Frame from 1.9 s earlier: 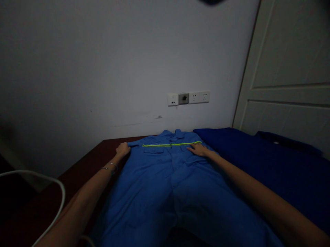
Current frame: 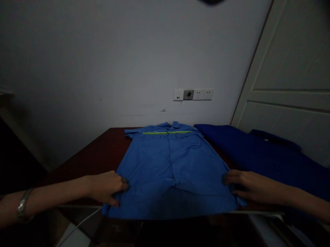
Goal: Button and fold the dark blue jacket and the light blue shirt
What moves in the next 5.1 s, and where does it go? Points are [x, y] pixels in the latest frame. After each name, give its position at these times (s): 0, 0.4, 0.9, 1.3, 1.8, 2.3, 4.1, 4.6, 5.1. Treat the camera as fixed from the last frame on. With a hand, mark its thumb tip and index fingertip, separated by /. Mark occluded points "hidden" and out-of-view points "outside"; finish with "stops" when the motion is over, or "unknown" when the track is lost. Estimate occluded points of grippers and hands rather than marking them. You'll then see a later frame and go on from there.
left hand: [117, 206]/[123, 195] [114, 189]/[118, 191] [102, 210]/[104, 207] [123, 154]/[115, 159] [127, 153]/[123, 158] [142, 164]/[140, 162] [121, 168]/[105, 176] unknown
right hand: [233, 192]/[226, 188] [246, 186]/[240, 186] [258, 219]/[257, 217] [226, 163]/[225, 164] [220, 157]/[216, 153] [213, 154]/[212, 153] [219, 155]/[218, 155] [238, 191]/[236, 183] [247, 199]/[260, 207]

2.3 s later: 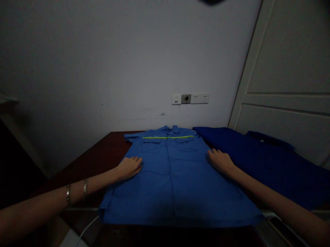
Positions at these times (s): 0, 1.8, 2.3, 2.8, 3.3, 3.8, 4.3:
left hand: [142, 168]/[140, 166] [122, 171]/[106, 179] unknown
right hand: [211, 156]/[210, 155] [217, 157]/[216, 157] [235, 191]/[233, 184] [243, 199]/[256, 206] [246, 202]/[248, 202] [244, 199]/[246, 202] [241, 194]/[248, 200]

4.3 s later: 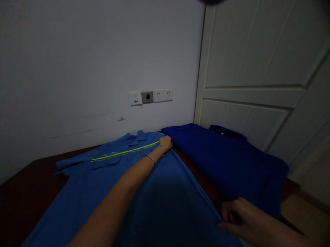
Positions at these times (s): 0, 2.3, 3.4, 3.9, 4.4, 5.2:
left hand: [172, 145]/[170, 141] [69, 163]/[65, 167] [60, 169]/[57, 171] unknown
right hand: [219, 226]/[227, 230] [166, 126]/[168, 131] [126, 150]/[124, 147] [58, 193]/[59, 181] [53, 200]/[50, 197] [114, 158]/[112, 158]

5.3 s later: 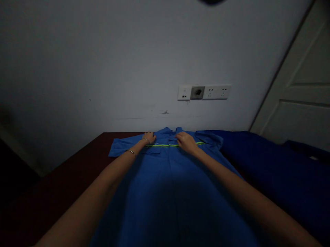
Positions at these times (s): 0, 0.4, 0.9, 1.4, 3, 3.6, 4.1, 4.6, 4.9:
light blue shirt with a yellow stripe: [173, 182] [170, 181] [170, 179] [170, 180] [170, 175] stops
left hand: [156, 136]/[153, 135] [169, 140]/[163, 137] unknown
right hand: [179, 141]/[176, 139] [203, 134]/[211, 128] [204, 133]/[209, 134] [218, 127]/[219, 129] [215, 133]/[209, 132] [215, 127]/[219, 130] [223, 130]/[223, 132] [224, 126]/[225, 129] [231, 134]/[234, 134]

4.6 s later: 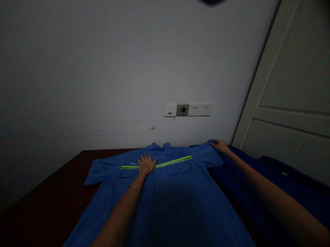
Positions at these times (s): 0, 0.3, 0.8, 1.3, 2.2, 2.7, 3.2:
light blue shirt with a yellow stripe: [156, 198] [156, 198] [157, 202] [157, 203] [157, 213] [158, 225] [156, 228]
left hand: [155, 159]/[150, 155] [155, 159]/[150, 156] [156, 159]/[150, 155] [146, 160]/[142, 156] unknown
right hand: [209, 143]/[210, 145] [215, 151]/[218, 150] [200, 169]/[200, 160] [172, 163]/[174, 158] [148, 183]/[147, 173] outside outside

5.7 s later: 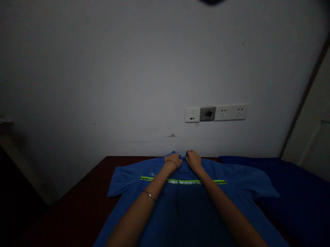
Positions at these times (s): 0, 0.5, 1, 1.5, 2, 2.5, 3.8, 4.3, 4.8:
left hand: [183, 161]/[178, 161] [176, 155]/[172, 155] unknown
right hand: [189, 156]/[188, 155] [190, 154]/[190, 154] [194, 154]/[193, 153] [194, 153]/[194, 152] [194, 154]/[193, 153] [193, 157]/[190, 154] [194, 153]/[192, 153] [188, 154]/[186, 151] [168, 169]/[168, 162]

